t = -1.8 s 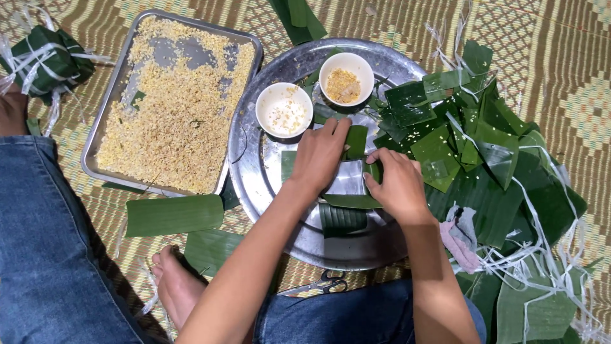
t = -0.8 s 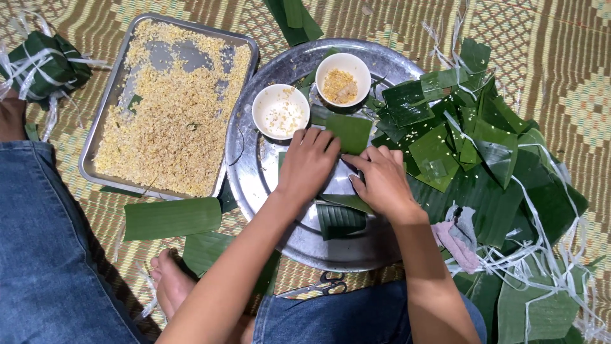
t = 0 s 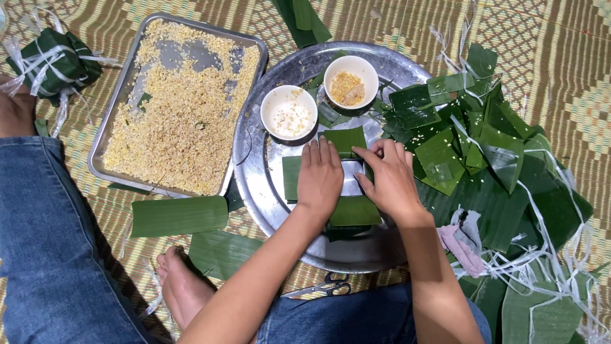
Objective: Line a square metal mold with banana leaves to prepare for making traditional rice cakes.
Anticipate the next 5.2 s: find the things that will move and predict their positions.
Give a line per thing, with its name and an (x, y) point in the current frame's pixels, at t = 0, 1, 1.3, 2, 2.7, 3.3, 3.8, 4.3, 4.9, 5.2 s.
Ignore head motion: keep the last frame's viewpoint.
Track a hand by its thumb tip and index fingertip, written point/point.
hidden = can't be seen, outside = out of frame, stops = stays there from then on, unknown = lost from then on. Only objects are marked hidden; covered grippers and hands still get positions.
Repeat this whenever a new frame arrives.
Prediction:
left hand: (331, 160)/(329, 142) (347, 149)/(346, 151) (343, 148)/(342, 153) (342, 146)/(345, 150) (339, 154)/(340, 147) (339, 157)/(345, 136) (343, 230)/(350, 208) (334, 245)/(346, 221) (339, 246)/(344, 222) (351, 204)/(355, 192)
right hand: (358, 179)/(356, 153) (363, 170)/(357, 149) (362, 172)/(355, 146) (360, 174)/(358, 150) (359, 168)/(362, 152) (361, 170)/(370, 142) (373, 197)/(373, 182) (361, 220)/(371, 211) (360, 214)/(367, 198) (377, 203)/(370, 197)

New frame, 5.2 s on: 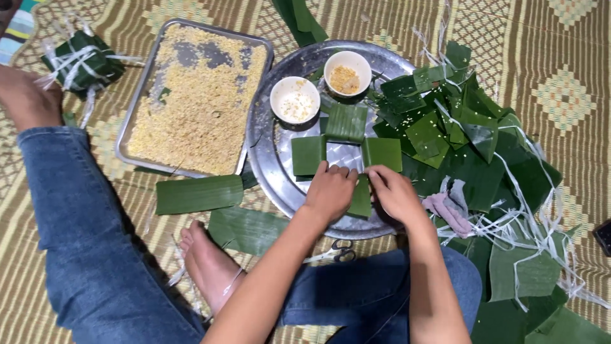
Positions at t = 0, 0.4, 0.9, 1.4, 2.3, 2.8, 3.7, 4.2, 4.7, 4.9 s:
left hand: (350, 180)/(353, 171) (352, 176)/(349, 177) (352, 169)/(348, 176) (351, 189)/(351, 181) (357, 195)/(363, 179) (358, 197)/(362, 180) (366, 241)/(361, 208) (360, 246)/(355, 216) (363, 238)/(362, 207) (358, 239)/(356, 211)
right hand: (373, 178)/(367, 175) (377, 203)/(371, 191) (361, 208)/(367, 197) (373, 209)/(375, 202) (349, 151)/(337, 139) (348, 153)/(330, 138) (345, 150)/(343, 142) (351, 154)/(343, 135) (348, 157)/(343, 138) (357, 176)/(353, 162)

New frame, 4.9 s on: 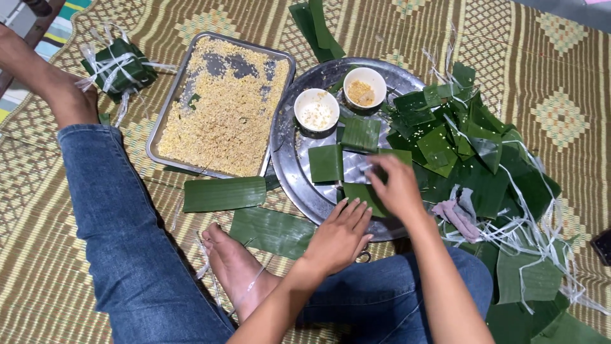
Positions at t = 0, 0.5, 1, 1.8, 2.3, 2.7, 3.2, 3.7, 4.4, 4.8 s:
rectangular banana leaf piece: (272, 232) (272, 232) (272, 232) (278, 227) (277, 226) (309, 199) (358, 145) (360, 176) (364, 162) (365, 158)
long banana leaf strip: (224, 193) (224, 193) (239, 191) stops
left hand: (371, 236)/(370, 209) (237, 192)/(232, 177) (211, 199)/(197, 192) (291, 244)/(293, 209) (290, 242)/(288, 219) (325, 175)/(316, 169) (344, 134)/(344, 118) (321, 166)/(336, 167) (331, 172)/(324, 166) (337, 173)/(332, 158)
right hand: (370, 177)/(367, 164) (365, 202)/(363, 192) (364, 200)/(366, 189) (364, 198)/(364, 187) (364, 198)/(363, 187) (364, 193)/(364, 183) (389, 164)/(368, 183) (380, 176)/(383, 168) (376, 184)/(374, 162) (377, 178)/(375, 153)

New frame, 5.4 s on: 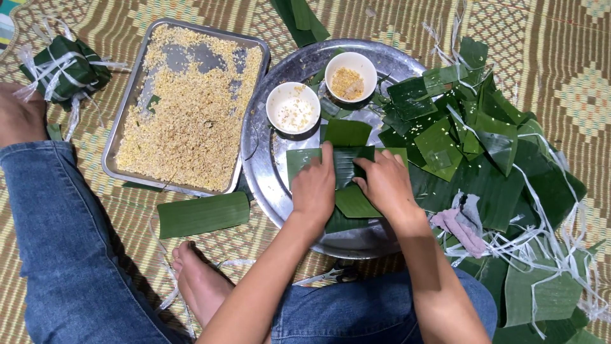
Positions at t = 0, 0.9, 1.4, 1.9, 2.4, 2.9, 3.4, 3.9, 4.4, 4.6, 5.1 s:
left hand: (319, 176)/(322, 147) (348, 177)/(347, 161) (348, 175)/(350, 159) (347, 170)/(349, 156) (346, 172)/(349, 169) (350, 183)/(351, 175) (329, 170)/(321, 151) (324, 173)/(321, 164) (340, 154)/(350, 142) stops
right hand: (358, 181)/(357, 163) (362, 176)/(357, 164) (362, 172)/(358, 160) (366, 174)/(370, 163) (368, 177)/(378, 161) (367, 176)/(377, 162) (368, 177)/(373, 163) (367, 168)/(377, 169) (365, 170)/(377, 171) (365, 170)/(379, 167) (365, 168)/(381, 159)

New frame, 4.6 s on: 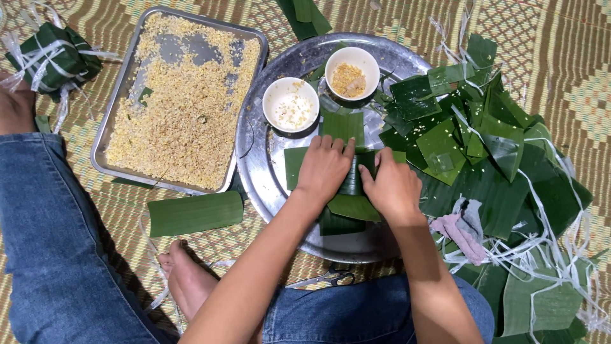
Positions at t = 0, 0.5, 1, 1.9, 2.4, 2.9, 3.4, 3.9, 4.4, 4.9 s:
rectangular banana leaf piece: (350, 174) (351, 175) (350, 175) (337, 173) (337, 173) (337, 173) (337, 173) hidden hidden hidden
long banana leaf strip: (196, 214) (196, 214) (196, 214) (196, 214) (217, 207) (214, 186) (347, 190) (340, 184) (336, 179) (335, 175)
left hand: (340, 153)/(351, 140) (341, 152)/(351, 139) (329, 163)/(346, 137) (254, 172)/(248, 159) (207, 208)/(171, 188) (196, 187)/(192, 185) (306, 209)/(307, 210) (340, 205)/(341, 209) (352, 204)/(353, 202) (373, 218)/(351, 189)
right hand: (365, 171)/(379, 169) (364, 170)/(382, 161) (367, 166)/(384, 156) (353, 195)/(348, 183) (354, 192)/(354, 177) (349, 202)/(346, 186) (414, 166)/(376, 162) (356, 175)/(343, 164) (344, 163)/(346, 165) (349, 165)/(346, 161)

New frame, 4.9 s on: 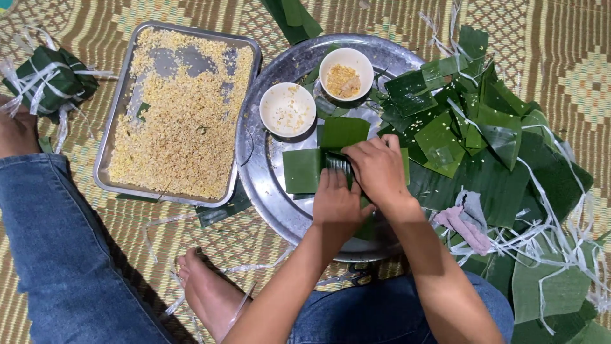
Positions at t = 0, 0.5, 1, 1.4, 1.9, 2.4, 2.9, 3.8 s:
left hand: (376, 208)/(353, 181) (384, 210)/(355, 176) (374, 192)/(347, 168) (378, 196)/(348, 170) (345, 202)/(338, 192) (341, 188)/(341, 188) (347, 184)/(349, 184) (341, 180)/(334, 177)
right hand: (350, 158)/(346, 154) (348, 152)/(345, 145) (354, 153)/(345, 147) (402, 142)/(397, 133) (409, 141)/(403, 135) (405, 144)/(400, 137) (403, 147)/(399, 140) (403, 152)/(399, 143)

